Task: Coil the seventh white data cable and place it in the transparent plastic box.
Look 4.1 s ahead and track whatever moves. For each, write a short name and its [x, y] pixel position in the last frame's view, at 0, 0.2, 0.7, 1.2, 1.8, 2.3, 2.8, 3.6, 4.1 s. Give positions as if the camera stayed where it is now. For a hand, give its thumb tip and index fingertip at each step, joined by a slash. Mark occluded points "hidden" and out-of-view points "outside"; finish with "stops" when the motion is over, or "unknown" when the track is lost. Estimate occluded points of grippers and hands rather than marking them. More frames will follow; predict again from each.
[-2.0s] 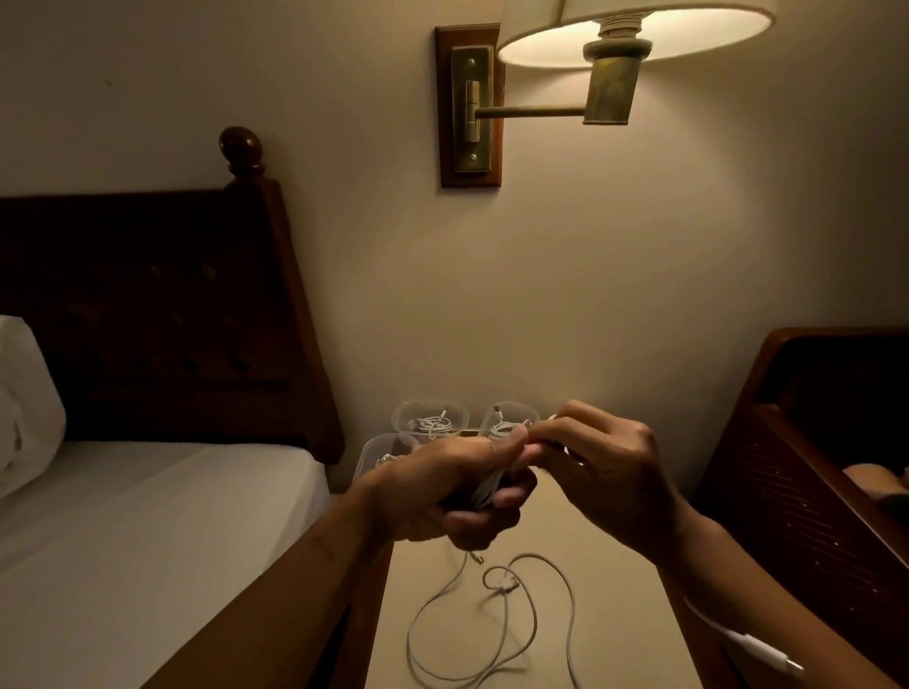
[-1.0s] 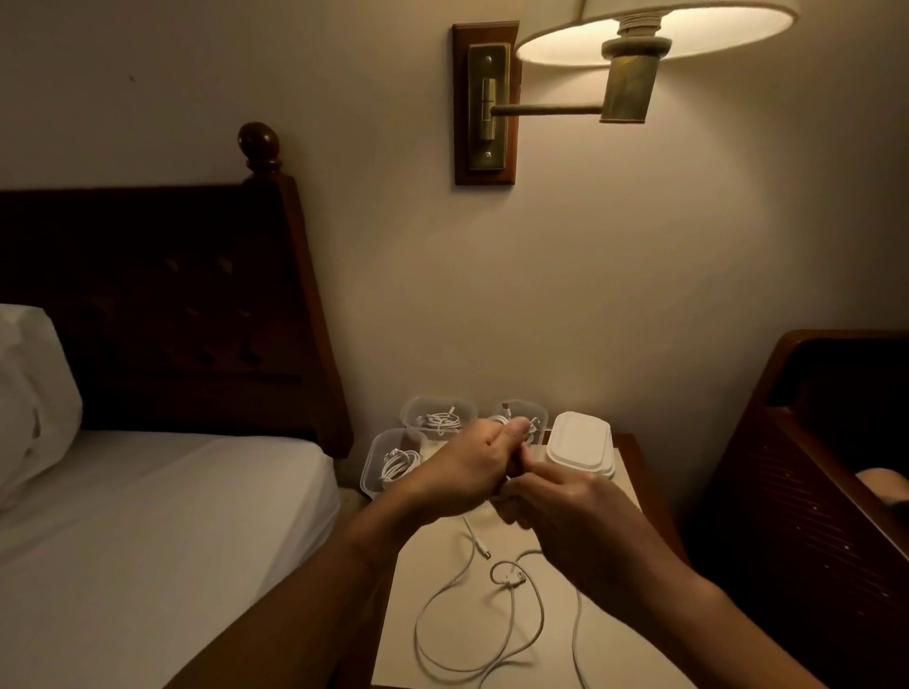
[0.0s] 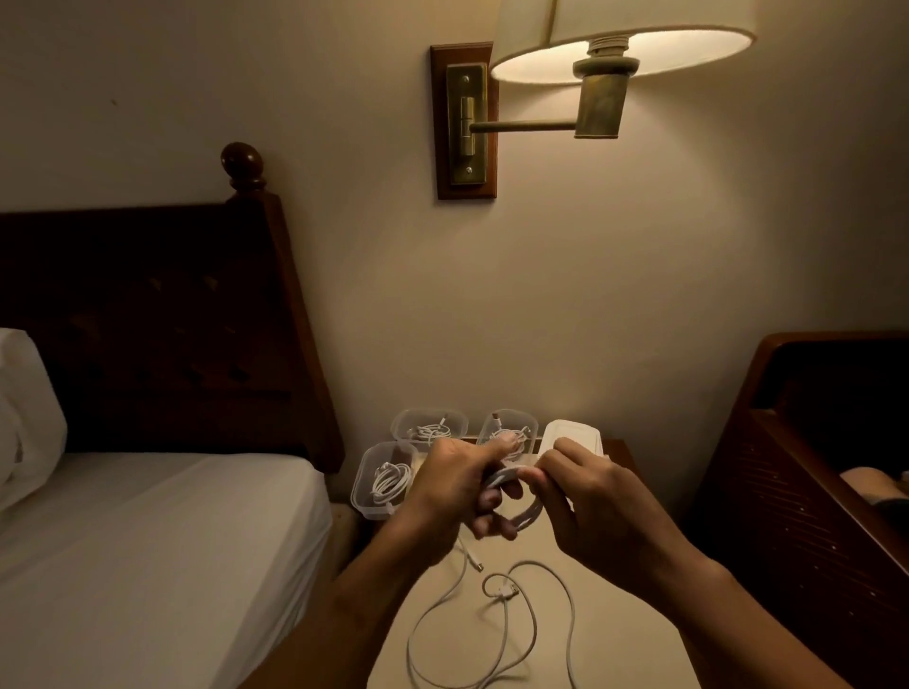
left hand: [521, 437]/[525, 490] [516, 457]/[539, 484] [512, 458]/[519, 490] [515, 449]/[523, 478] [503, 448]/[513, 481] [507, 445]/[519, 476] [509, 446]/[517, 476] [512, 436]/[518, 466] [522, 440]/[523, 475]
right hand: [524, 474]/[527, 485] [546, 460]/[544, 477] [563, 485]/[547, 477] [549, 450]/[535, 440] [541, 455]/[529, 441] [522, 477]/[523, 454] [524, 492]/[527, 481] [533, 494]/[520, 476] [517, 497]/[525, 503]

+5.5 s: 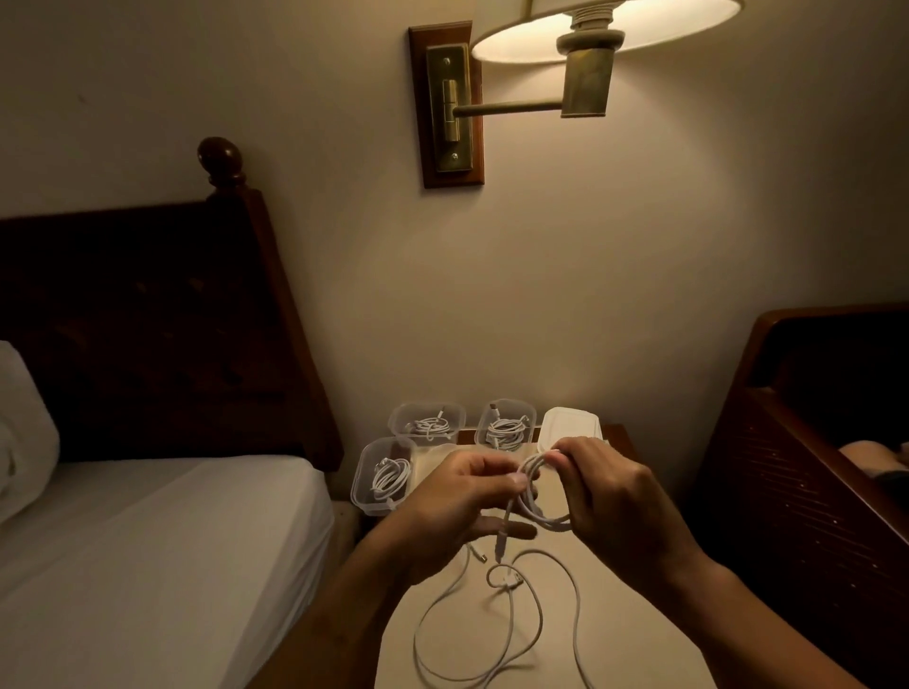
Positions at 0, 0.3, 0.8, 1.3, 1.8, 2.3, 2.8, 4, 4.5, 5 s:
white data cable: [540, 492] [537, 494] [528, 475] [514, 471] [531, 464] [523, 491] [521, 545] [522, 491] [464, 483] [447, 414]
left hand: [523, 480]/[540, 486] [493, 483]/[498, 491] [528, 455]/[518, 455] [527, 451]/[516, 432] [569, 496]/[555, 435] [507, 471]/[522, 495] [496, 516]/[470, 540] [503, 478]/[507, 488] [441, 477]/[449, 470] [448, 555]/[437, 513]
right hand: [552, 456]/[548, 460] [551, 467]/[555, 464] [539, 444]/[537, 440] [537, 441]/[524, 433] [555, 438]/[540, 437] [562, 500]/[525, 443] [553, 531]/[515, 508] [538, 478]/[527, 487] [481, 472]/[471, 480] [466, 408]/[467, 431]

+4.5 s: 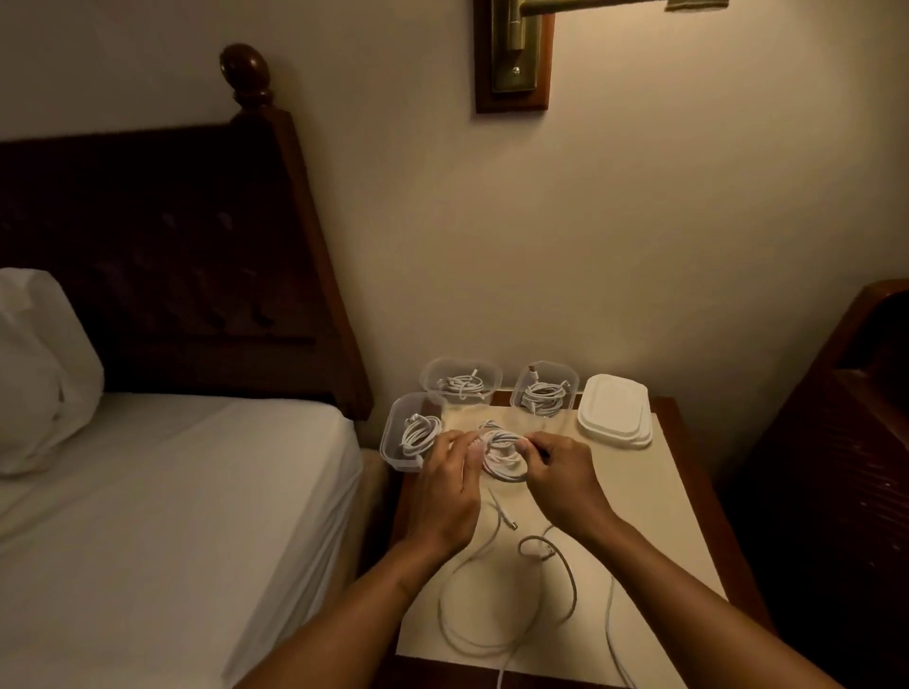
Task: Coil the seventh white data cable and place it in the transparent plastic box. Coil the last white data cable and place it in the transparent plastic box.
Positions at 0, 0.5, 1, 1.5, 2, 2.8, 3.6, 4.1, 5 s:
white data cable: [504, 455] [484, 375] [455, 380] [452, 383] [462, 387] stops
white data cable: [523, 584] [523, 584] [523, 584] [523, 584] [523, 584] [531, 573] [600, 574] [526, 500] [529, 464]
left hand: [477, 444]/[485, 436] [477, 519]/[468, 476] [476, 520]/[465, 477] [477, 521]/[465, 478] [476, 524]/[465, 480] [513, 479]/[522, 469] [551, 449]/[598, 536] [541, 408]/[574, 404] [549, 390]/[616, 390]
right hand: [520, 441]/[509, 449] [505, 370]/[504, 395] [473, 377]/[476, 383] [459, 378]/[472, 374] [462, 380]/[470, 383] [526, 493]/[519, 511] [555, 450]/[533, 432] [520, 532]/[502, 513] [529, 485]/[527, 532]

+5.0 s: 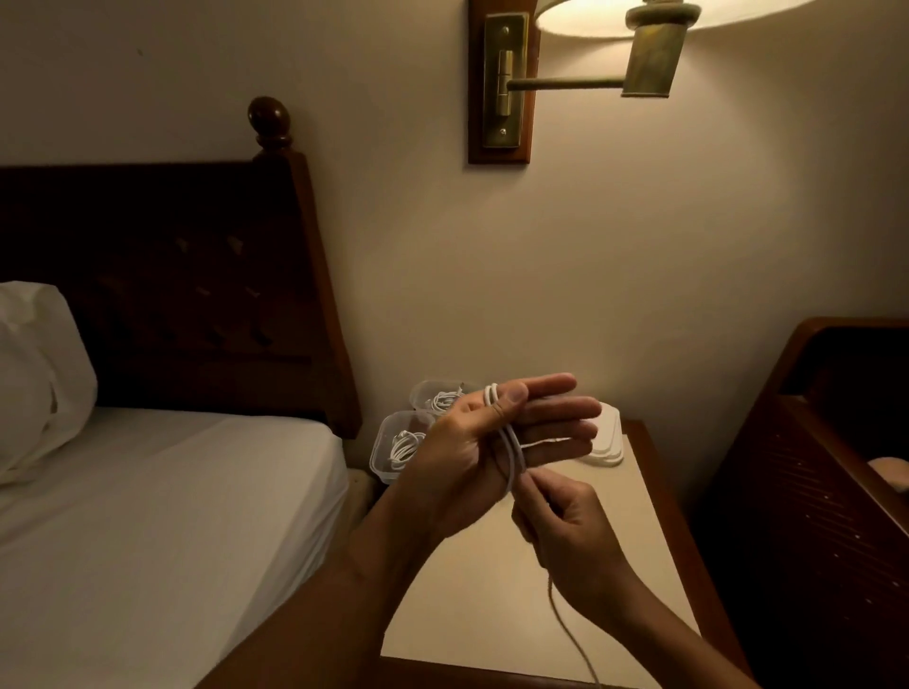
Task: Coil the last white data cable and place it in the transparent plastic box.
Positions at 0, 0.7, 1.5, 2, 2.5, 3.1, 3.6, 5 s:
white data cable: [508, 449] [514, 488] [497, 484] [521, 511] [533, 463] [523, 506] [532, 493] [525, 447]
left hand: [526, 390]/[579, 390] [533, 446]/[550, 541] [518, 417]/[548, 430] [539, 444]/[585, 537] [541, 396]/[600, 429] [550, 437]/[569, 548] [556, 425]/[622, 475] [526, 384]/[581, 423]
right hand: [508, 472]/[506, 513] [572, 439]/[564, 443] [501, 528]/[495, 550] [540, 473]/[540, 468] [528, 497]/[521, 534] [555, 467]/[556, 460] [546, 456]/[533, 455] [532, 489]/[519, 509]

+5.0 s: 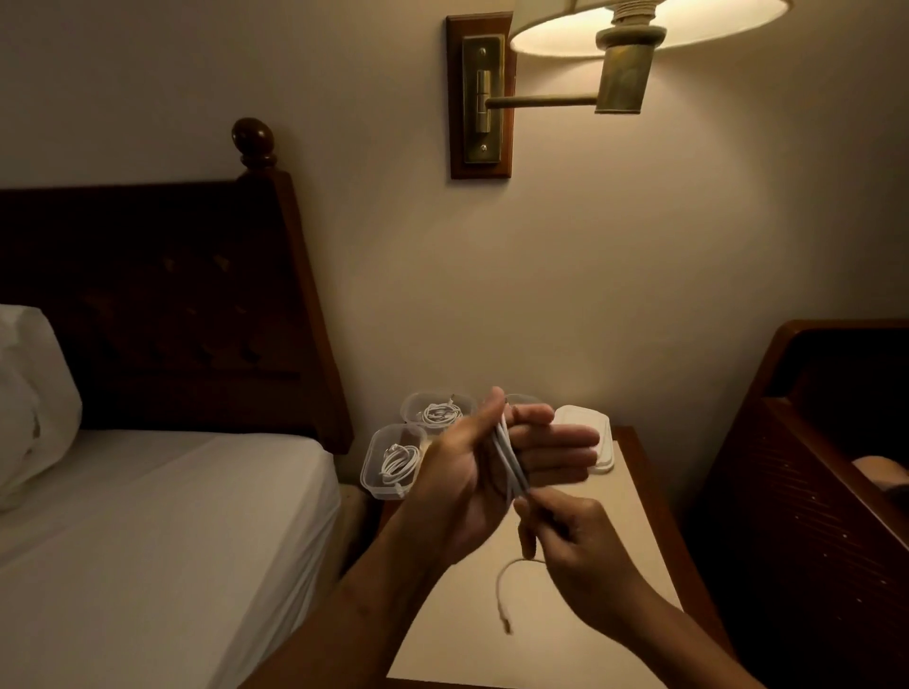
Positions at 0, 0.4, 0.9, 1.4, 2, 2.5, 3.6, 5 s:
white data cable: [510, 459] [523, 456] [514, 496] [514, 469] [526, 464] [519, 491] [522, 456] [533, 470]
left hand: [508, 396]/[564, 434] [553, 452]/[547, 507] [551, 446]/[553, 518] [524, 431]/[487, 486] [526, 413]/[494, 490] [526, 435]/[495, 495] [499, 415]/[501, 465] [519, 413]/[507, 445]
right hand: [520, 501]/[506, 522] [515, 536]/[512, 542] [561, 436]/[541, 430] [541, 469]/[518, 477] [544, 466]/[522, 469] [548, 452]/[520, 485] [536, 451]/[512, 463] [582, 438]/[568, 446]

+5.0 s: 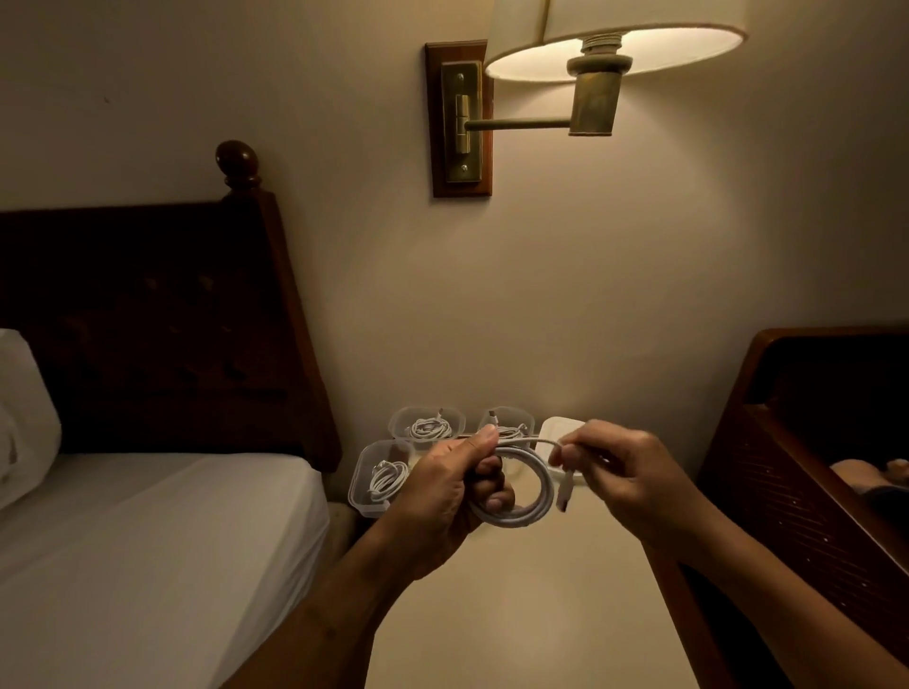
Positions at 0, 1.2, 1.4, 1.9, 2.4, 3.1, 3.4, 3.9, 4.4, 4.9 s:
white data cable: [516, 484] [522, 478] [522, 477] [527, 485] [514, 480] [527, 466] [528, 466] [507, 477] [479, 472] [490, 480]
left hand: [500, 428]/[488, 460] [508, 421]/[525, 461] [512, 418]/[522, 455] [517, 429]/[521, 453] [503, 419]/[487, 463] [512, 398]/[518, 444] [524, 404]/[522, 461] [489, 422]/[482, 459] [469, 418]/[468, 452] [481, 422]/[482, 452]
right hand: [563, 450]/[549, 459] [518, 461]/[524, 458] [542, 453]/[533, 454] [536, 433]/[529, 419] [555, 428]/[547, 414] [542, 469]/[519, 457] [520, 457]/[516, 471] [531, 486]/[563, 521] [492, 461]/[502, 438] [516, 445]/[500, 436]

